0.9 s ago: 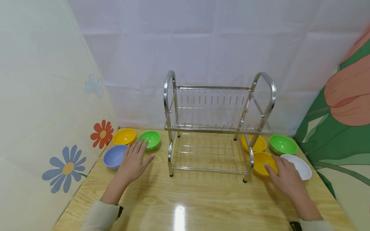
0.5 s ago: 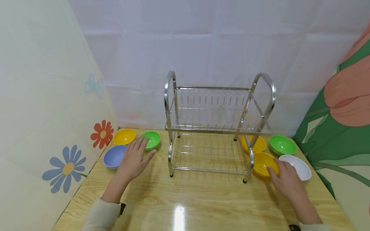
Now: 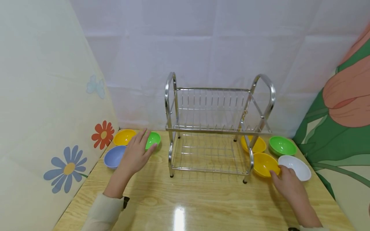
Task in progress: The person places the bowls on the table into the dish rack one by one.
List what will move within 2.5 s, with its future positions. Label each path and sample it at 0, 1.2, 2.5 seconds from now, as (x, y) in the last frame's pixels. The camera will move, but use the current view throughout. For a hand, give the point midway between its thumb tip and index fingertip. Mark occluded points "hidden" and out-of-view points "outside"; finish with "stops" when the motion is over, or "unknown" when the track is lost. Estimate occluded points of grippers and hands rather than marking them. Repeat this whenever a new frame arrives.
left hand: (154, 138) (157, 104) (176, 78)
right hand: (279, 169) (281, 175) (268, 164)

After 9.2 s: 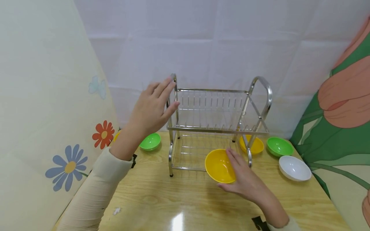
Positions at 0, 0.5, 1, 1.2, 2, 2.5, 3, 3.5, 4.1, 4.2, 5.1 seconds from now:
yellow plastic bowl: (221, 166) (217, 166) (213, 167) (211, 167) (208, 168) (207, 169) (204, 170) (202, 173) (202, 174) (202, 173) (203, 169)
left hand: (178, 93) (184, 119) (191, 142) (194, 148) (198, 164) (199, 171) (199, 174) (200, 176) (201, 175) (201, 175) (202, 172)
right hand: (224, 168) (219, 168) (215, 169) (214, 169) (210, 171) (209, 172) (207, 173) unknown

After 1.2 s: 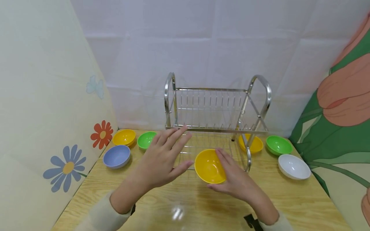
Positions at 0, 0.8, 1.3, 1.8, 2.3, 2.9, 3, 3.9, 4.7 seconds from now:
yellow plastic bowl: (210, 167) (207, 168) (206, 169) (203, 171) (201, 173) (201, 174) (201, 173) (202, 169) (204, 169)
left hand: (193, 148) (197, 164) (198, 171) (197, 174) (199, 176) (200, 176) (200, 175) (201, 173) (203, 173)
right hand: (213, 169) (208, 171) (208, 172) (206, 173) unknown

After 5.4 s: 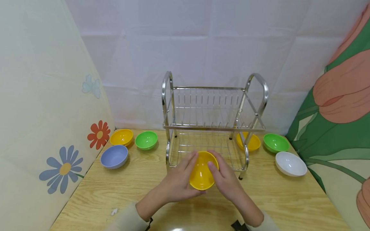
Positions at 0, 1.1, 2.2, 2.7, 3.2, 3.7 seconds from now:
yellow plastic bowl: (204, 170) (206, 169) (202, 161) (197, 157) (194, 155) (193, 153)
left hand: (203, 174) (198, 167) (163, 132) (162, 104) (170, 88) (176, 81)
right hand: (210, 157) (211, 156) (205, 149) (199, 144) (196, 142) (194, 141)

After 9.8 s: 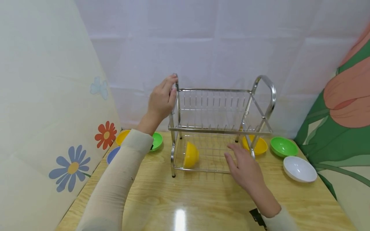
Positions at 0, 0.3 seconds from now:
right hand: (229, 150) (249, 154)

